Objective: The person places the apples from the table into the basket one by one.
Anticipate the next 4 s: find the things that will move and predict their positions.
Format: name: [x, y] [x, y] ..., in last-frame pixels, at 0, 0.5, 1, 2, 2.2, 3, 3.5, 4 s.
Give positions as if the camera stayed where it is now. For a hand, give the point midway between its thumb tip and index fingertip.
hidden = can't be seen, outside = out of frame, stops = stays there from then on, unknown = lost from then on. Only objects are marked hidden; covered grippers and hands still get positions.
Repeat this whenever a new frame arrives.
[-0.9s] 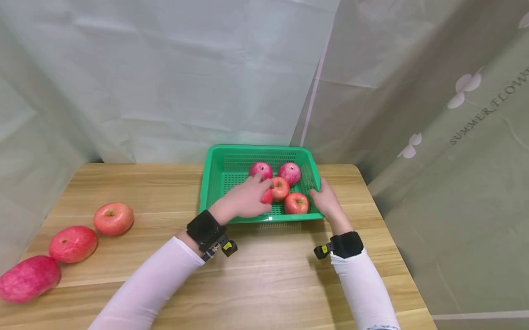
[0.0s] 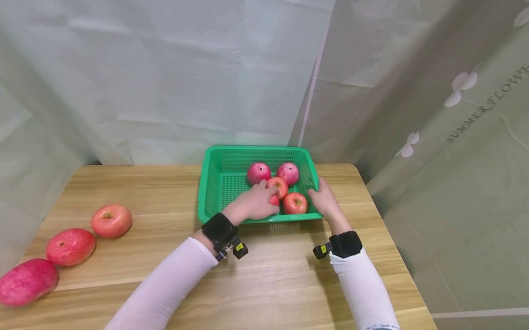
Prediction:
left hand: [270, 198] [272, 203] [269, 205] [266, 208] [267, 209] [267, 209] [267, 201] [240, 204]

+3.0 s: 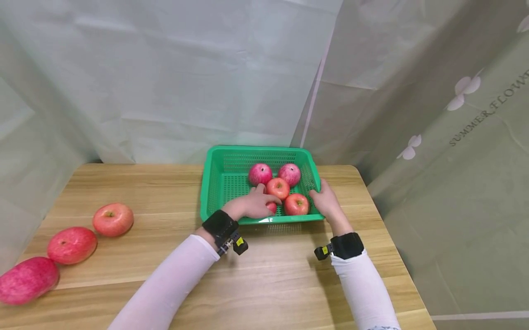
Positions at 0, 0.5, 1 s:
left hand: [269, 209] [269, 201] [242, 204]

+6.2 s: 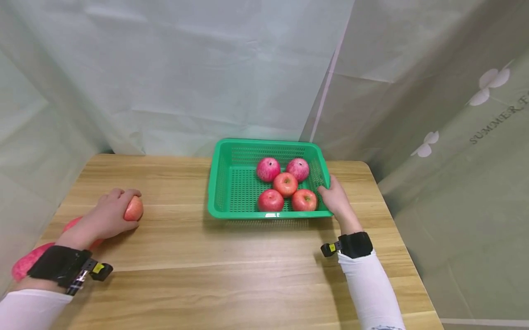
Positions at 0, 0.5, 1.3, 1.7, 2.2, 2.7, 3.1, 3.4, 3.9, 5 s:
orange-red apple: [129, 209] [131, 207] [134, 202] [141, 199] [157, 191] [172, 188] [195, 183] [218, 185] [239, 186] [248, 187]
left hand: [128, 209] [130, 208] [132, 202] [138, 198] [154, 191] [170, 188] [194, 183] [216, 185] [238, 188] [243, 187]

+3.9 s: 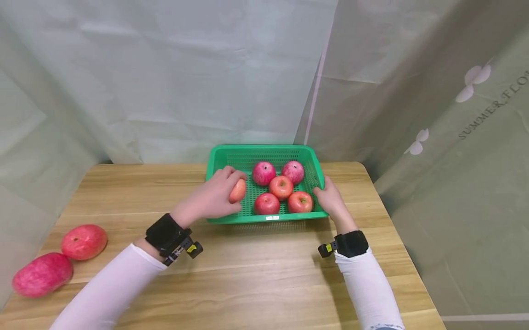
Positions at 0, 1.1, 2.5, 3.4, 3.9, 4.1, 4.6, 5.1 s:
orange-red apple: [234, 190] [243, 191] [249, 189] stops
left hand: [233, 193] [238, 191] [250, 188] [251, 194] [251, 195] [251, 195] [250, 195] [245, 186]

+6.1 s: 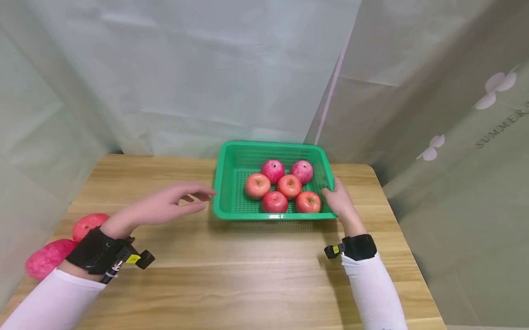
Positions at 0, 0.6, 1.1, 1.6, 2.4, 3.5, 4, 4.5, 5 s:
oval red fruit: [93, 228] [93, 228] [93, 228] [93, 228] [98, 229] [101, 228] [101, 227] [103, 226] [110, 220]
left hand: [200, 202] [151, 204] [131, 206] [118, 206] [106, 222] [103, 227] [102, 226] [97, 225] [105, 219]

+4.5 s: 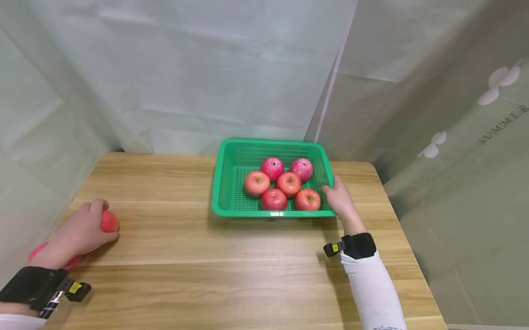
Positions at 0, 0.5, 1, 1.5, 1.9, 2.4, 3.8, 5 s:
oval red fruit: [103, 223] [109, 217] [150, 192] [180, 172] [200, 165] [217, 166] [239, 164] [241, 166]
left hand: [98, 222] [106, 217] [149, 191] [179, 170] [198, 164] [215, 166] [238, 168] [241, 172]

